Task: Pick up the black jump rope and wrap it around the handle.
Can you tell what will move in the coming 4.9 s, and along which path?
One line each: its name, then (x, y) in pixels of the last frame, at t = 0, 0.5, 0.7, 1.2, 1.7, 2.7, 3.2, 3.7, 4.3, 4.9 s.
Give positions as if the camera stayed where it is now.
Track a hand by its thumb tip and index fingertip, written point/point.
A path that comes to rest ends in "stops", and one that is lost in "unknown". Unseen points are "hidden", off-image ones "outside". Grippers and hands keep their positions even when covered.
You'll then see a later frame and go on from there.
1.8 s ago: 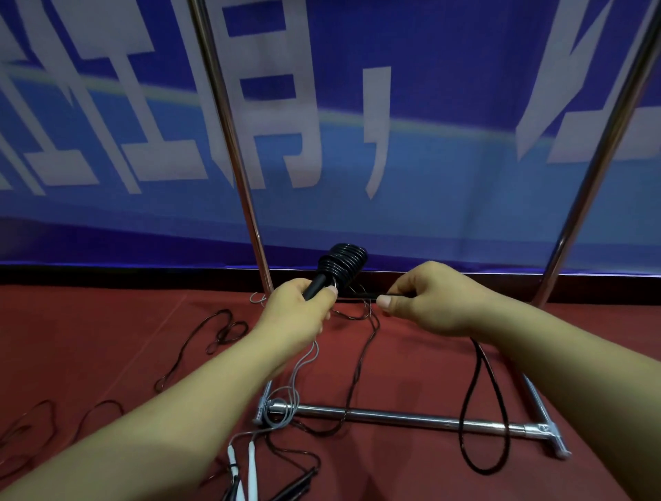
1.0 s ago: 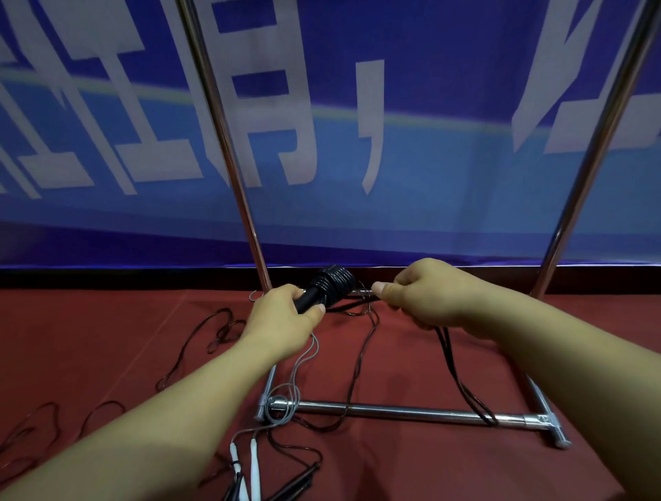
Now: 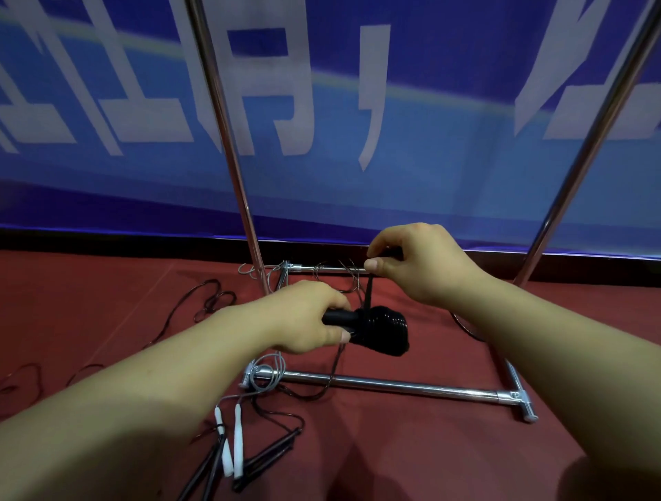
black jump rope, wound bundle: (374, 329) (391, 328) (403, 326) (408, 285) (386, 230) (333, 228) (328, 219) (329, 214) (316, 226) (326, 246)
left hand: (350, 333)/(347, 327) (361, 323)/(365, 321) (366, 320)/(368, 321) (361, 304)/(363, 299) (346, 267)/(350, 262) (316, 248)/(316, 253) (310, 244)/(312, 246) (310, 239)/(311, 241) (297, 243)/(296, 250) (308, 259)/(296, 264)
right hand: (364, 261)/(369, 259) (371, 256)/(387, 267) (376, 257)/(387, 266) (384, 256)/(412, 273) (365, 263)/(383, 282) (344, 265)/(357, 287) (341, 269)/(347, 268) (346, 262)/(351, 281) (342, 271)/(350, 295) (348, 241)/(366, 279)

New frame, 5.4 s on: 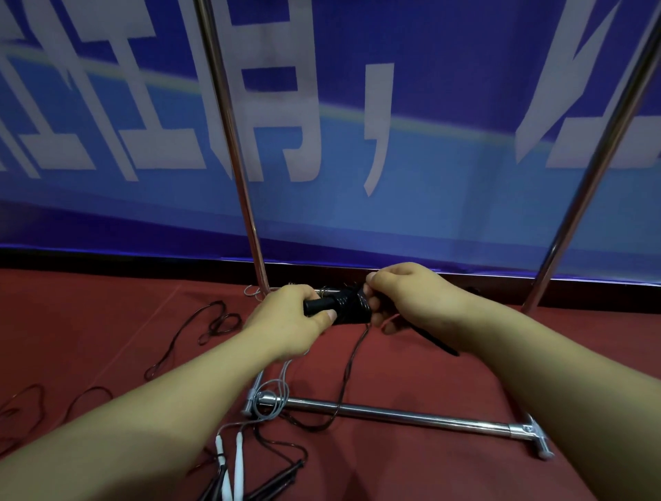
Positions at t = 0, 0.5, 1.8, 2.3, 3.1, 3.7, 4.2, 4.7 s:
black jump rope, wound bundle: (346, 306) (387, 335) (405, 244) (355, 247) (346, 259) (335, 281) (358, 317) (392, 353)
left hand: (333, 310)/(319, 316) (358, 331)/(355, 334) (359, 271)/(368, 270) (327, 256)/(327, 276) (324, 265)/(314, 273) (325, 276)/(307, 283) (342, 305)/(329, 308) (365, 327)/(361, 328)
right hand: (367, 276)/(364, 297) (371, 267)/(382, 298) (372, 277)/(379, 296) (347, 284)/(359, 312) (339, 301)/(355, 328) (349, 276)/(360, 308) (370, 262)/(392, 290) (368, 275)/(385, 297)

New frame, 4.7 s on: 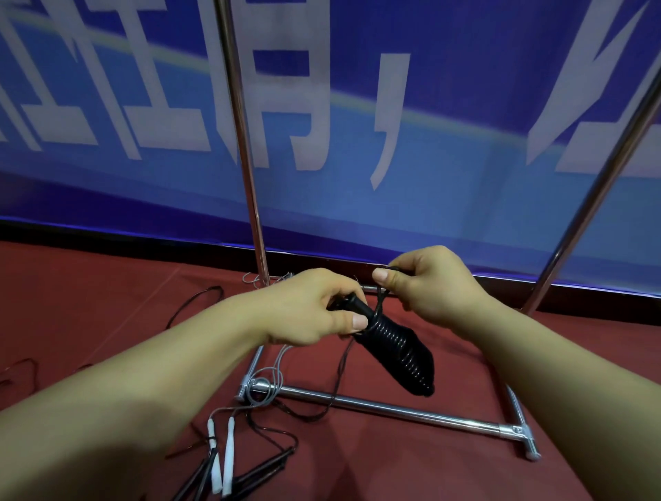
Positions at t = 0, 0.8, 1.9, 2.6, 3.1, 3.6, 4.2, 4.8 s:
black jump rope, wound bundle: (393, 347) (397, 334) (335, 253) (359, 231) (368, 237) (369, 238) (365, 238) (368, 243)
left hand: (367, 320)/(363, 320) (357, 290)/(366, 272) (321, 209)/(341, 232) (361, 225)/(364, 232) (364, 226)/(372, 258) (365, 233)/(367, 266) (361, 226)/(362, 260) (372, 226)/(370, 262)
right hand: (373, 267)/(389, 291) (367, 273)/(360, 298) (348, 222)/(337, 244) (381, 205)/(375, 233) (389, 199)/(379, 223) (379, 210)/(377, 228) (380, 216)/(379, 230) (382, 225)/(376, 231)

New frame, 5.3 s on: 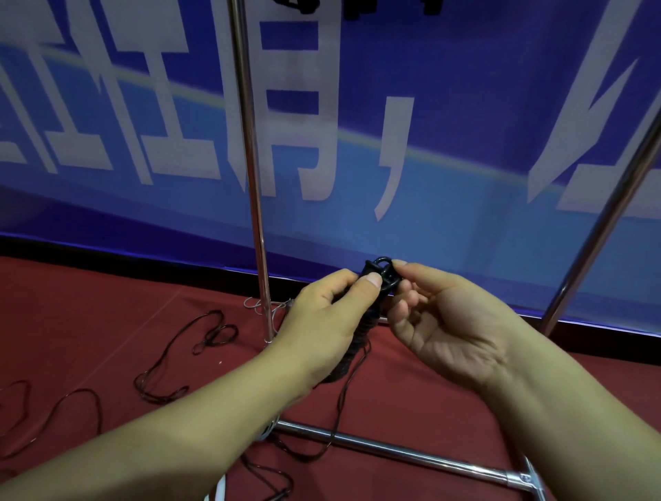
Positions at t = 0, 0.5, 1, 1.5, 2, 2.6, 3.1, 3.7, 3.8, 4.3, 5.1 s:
black jump rope, wound bundle: (367, 315) (353, 334) (358, 334) (361, 326) (371, 314) (360, 303) (365, 303) (355, 288) (357, 289) (361, 309) (373, 271)
left hand: (385, 270)/(388, 293) (371, 268)/(391, 295) (371, 269)/(398, 290) (367, 267)/(383, 294) (378, 270)/(376, 303) (365, 263)/(359, 295) (364, 265)/(381, 281) (374, 279)/(356, 315) (378, 284)/(357, 314) (400, 312)/(368, 308) (383, 247)/(369, 291)
right hand: (386, 263)/(384, 269) (387, 252)/(366, 253) (392, 243)/(374, 262) (385, 249)/(381, 239) (390, 248)/(398, 237) (371, 268)/(372, 253) (378, 275)/(379, 263) (392, 268)/(389, 270) (401, 259)/(391, 267) (392, 277)/(388, 297) (419, 218)/(405, 242)

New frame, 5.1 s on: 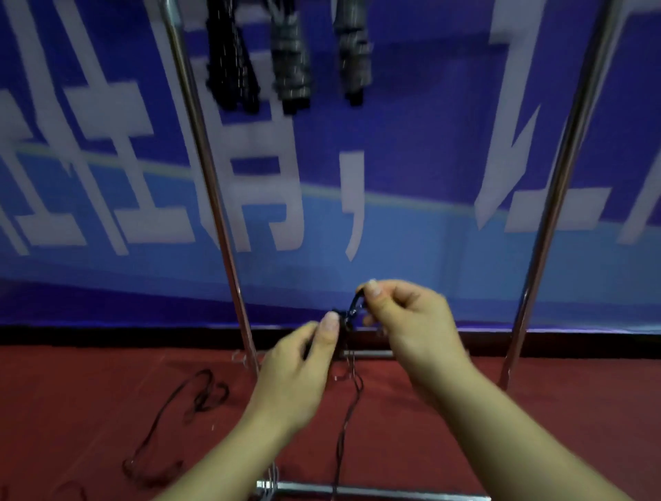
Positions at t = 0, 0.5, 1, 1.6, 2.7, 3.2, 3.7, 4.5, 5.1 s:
black jump rope, wound bundle: (341, 324) (329, 184) (364, 113) (385, 51) (419, 66) stops
black jump rope, loose cord: (343, 434) (343, 434) (343, 434) (343, 434) (343, 434) (343, 434) (343, 434) outside (308, 463)
left hand: (337, 315)/(337, 347) (334, 145)/(337, 195) outside/(378, 64) outside (374, 173)/(372, 203) (288, 391)/(293, 423) outside outside (305, 472)/(310, 476)
right hand: (369, 279)/(360, 301) (352, 136)/(340, 126) outside outside (415, 148)/(418, 169) (335, 390)/(344, 415) outside outside (343, 437)/(334, 449)

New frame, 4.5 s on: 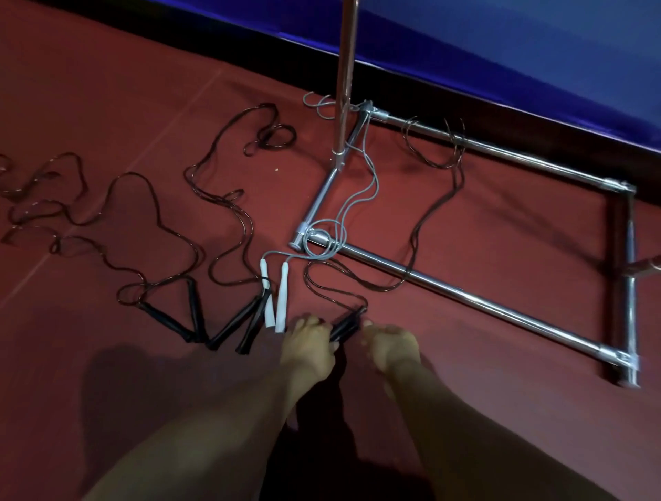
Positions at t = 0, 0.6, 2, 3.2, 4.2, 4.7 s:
black jump rope, loose cord: (346, 325) (485, 260) outside outside outside outside
left hand: (333, 338)/(329, 329) (425, 266)/(427, 272) outside (617, 13)/outside outside outside
right hand: (363, 320)/(360, 340) (498, 243)/(477, 253) unknown

